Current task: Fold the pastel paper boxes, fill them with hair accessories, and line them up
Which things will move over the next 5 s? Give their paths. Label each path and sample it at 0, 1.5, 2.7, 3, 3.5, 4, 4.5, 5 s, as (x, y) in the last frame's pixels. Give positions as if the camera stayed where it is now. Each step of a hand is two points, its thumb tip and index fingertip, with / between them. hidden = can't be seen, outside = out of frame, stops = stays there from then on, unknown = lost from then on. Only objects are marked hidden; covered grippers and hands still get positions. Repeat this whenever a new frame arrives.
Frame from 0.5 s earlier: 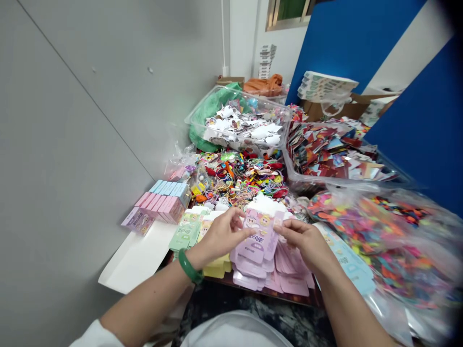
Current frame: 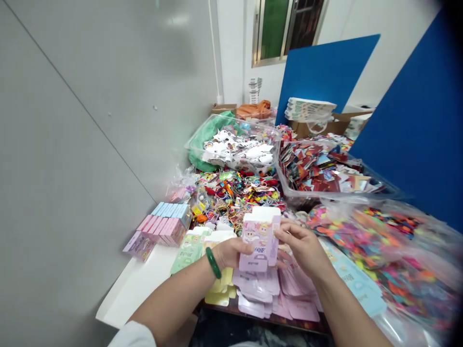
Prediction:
purple paper box: (259, 241) (258, 270) (255, 265) (259, 260) (242, 230) (237, 227) (243, 231) (253, 236)
cartoon sticker: hidden hidden hidden hidden hidden hidden (273, 209) (263, 211)
left hand: (258, 250)/(279, 248) (258, 235)/(251, 238) (268, 264)/(265, 254) (254, 231)/(261, 232) (245, 233)/(242, 223) (238, 226)/(235, 216) (243, 230)/(240, 219) (254, 237)/(251, 221)
right hand: (275, 231)/(279, 240) (267, 238)/(265, 244) (264, 242)/(259, 240) (266, 227)/(260, 226) (299, 179)/(298, 183) (271, 223)/(274, 222) (273, 203)/(278, 206) (272, 206)/(274, 209)

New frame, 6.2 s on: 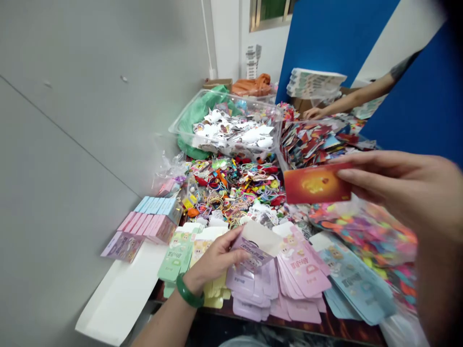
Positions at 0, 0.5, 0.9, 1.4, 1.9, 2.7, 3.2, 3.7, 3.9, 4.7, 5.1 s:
purple paper box: (253, 249) (257, 272) (250, 247) (247, 243) (252, 246) (257, 246) (253, 251) (235, 235) (240, 242) (240, 237) (239, 234)
red and gold card: (318, 184) (296, 271) (254, 232) (252, 229) (256, 231) hidden hidden hidden hidden hidden hidden
small white hair accessory: hidden hidden hidden hidden hidden hidden hidden (248, 191) (244, 221) hidden hidden
left hand: (249, 253)/(250, 227) (257, 275)/(260, 247) (245, 242)/(245, 226) (244, 235)/(240, 222) (248, 239)/(245, 223) (256, 242)/(255, 227) (248, 250)/(248, 234) (233, 235)/(233, 226) (238, 236)/(238, 224) (236, 238)/(235, 228) (235, 237)/(233, 227)
right hand: (336, 169)/(335, 160) (301, 266)/(289, 258) (344, 210)/(333, 210) (380, 212)/(386, 216) unknown

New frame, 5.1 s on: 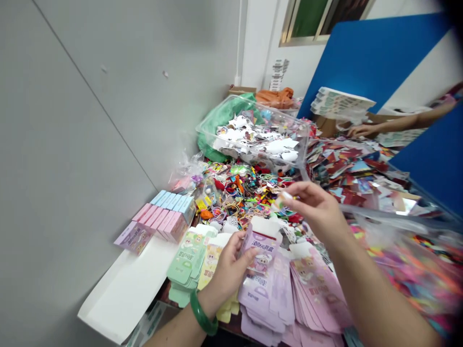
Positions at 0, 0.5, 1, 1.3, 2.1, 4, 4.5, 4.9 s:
purple paper box: (261, 247) (286, 271) (284, 268) (286, 267) (275, 276) (128, 242) (128, 237) (128, 237)
pastel charm hair tie: (281, 200) (288, 250) hidden hidden hidden hidden hidden hidden
left hand: (258, 249)/(253, 238) (286, 273)/(278, 253) (282, 270)/(275, 251) (277, 264)/(276, 248) (276, 270)/(277, 261) (138, 245)/(130, 235) (260, 276)/(255, 254) (262, 272)/(255, 245)
right hand: (279, 198)/(283, 193) (300, 256)/(289, 257) (301, 257)/(294, 252) (286, 266)/(276, 254) (294, 273)/(287, 264) (282, 264)/(281, 264) (284, 268)/(287, 282) (284, 270)/(288, 283)

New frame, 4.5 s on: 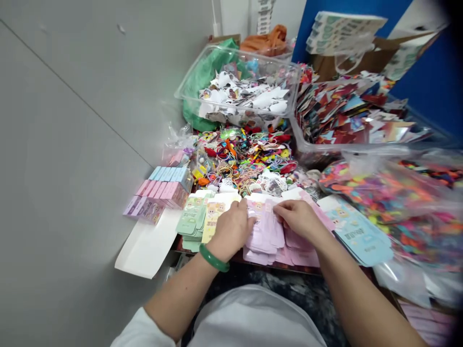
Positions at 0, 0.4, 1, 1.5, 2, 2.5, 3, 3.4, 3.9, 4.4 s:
purple paper box: (260, 224) (265, 223) (271, 234) (280, 218) (277, 207) (271, 196) (264, 194) (264, 189) (279, 178) (267, 172)
left hand: (253, 217)/(249, 202) (255, 214)/(248, 195) (275, 238)/(289, 219) (293, 207)/(282, 197) (268, 183)/(262, 182) (282, 197)/(280, 194) (281, 203)/(278, 195) (280, 200)/(276, 192) (256, 172)/(257, 168) (262, 190)/(262, 181)
right hand: (274, 208)/(277, 218) (274, 209)/(277, 218) (285, 210)/(286, 213) (284, 190)/(279, 182) (280, 185)/(275, 180) (280, 180)/(276, 175) (275, 175)/(272, 177) (273, 182)/(266, 172) (278, 167)/(268, 171) (320, 124)/(315, 129)

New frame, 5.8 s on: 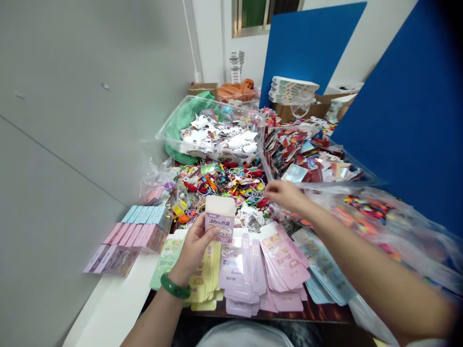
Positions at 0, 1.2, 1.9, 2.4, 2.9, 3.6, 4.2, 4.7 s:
purple paper box: (220, 222) (222, 224) (237, 227) (238, 230) (240, 236) (246, 246) (244, 241) (249, 242)
white-backed sticker: hidden (248, 196) (245, 206) hidden hidden hidden hidden hidden
light blue card: (294, 174) (294, 174) (294, 174) (292, 175) (302, 164) (266, 225) (250, 229) (256, 232)
left hand: (220, 226)/(218, 214) (223, 228)/(221, 216) (238, 231)/(235, 214) (238, 232)/(235, 217) (238, 237)/(238, 220) (243, 242)/(244, 225) (241, 236)/(239, 222) (245, 239)/(243, 225)
right hand: (270, 191)/(268, 192) (252, 185)/(256, 190) (246, 203)/(249, 206) (297, 173)/(299, 170) (313, 156)/(316, 163) (269, 213)/(272, 222) (355, 215)/(362, 217) (347, 212)/(357, 217)

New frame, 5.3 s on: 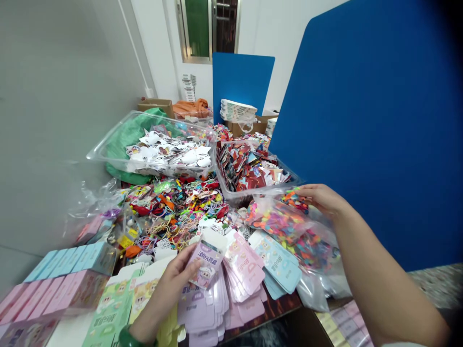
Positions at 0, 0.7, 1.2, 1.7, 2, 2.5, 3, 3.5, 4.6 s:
purple paper box: (207, 260) (203, 267) (201, 269) (190, 269) (184, 263) (190, 266) (176, 263) (176, 252) (184, 253)
multicolored hair ties: (295, 200) (209, 242) hidden hidden hidden hidden hidden hidden hidden
yellow charm hair tie: hidden hidden hidden hidden hidden (194, 204) (191, 193) (191, 203) (204, 218)
left hand: (201, 257)/(200, 242) (200, 264)/(202, 244) (196, 268)/(200, 255) (185, 268)/(188, 253) (178, 262)/(182, 248) (184, 265)/(188, 252) (170, 259)/(175, 245) (168, 252)/(173, 241) (180, 255)/(181, 244)
right hand: (291, 192)/(296, 194) (211, 248)/(203, 248) (211, 208)/(210, 212) (203, 202)/(206, 202) (204, 199)/(206, 203) (192, 210)/(194, 206) (187, 191)/(194, 189) (187, 204)/(194, 200) (204, 217)/(205, 213)

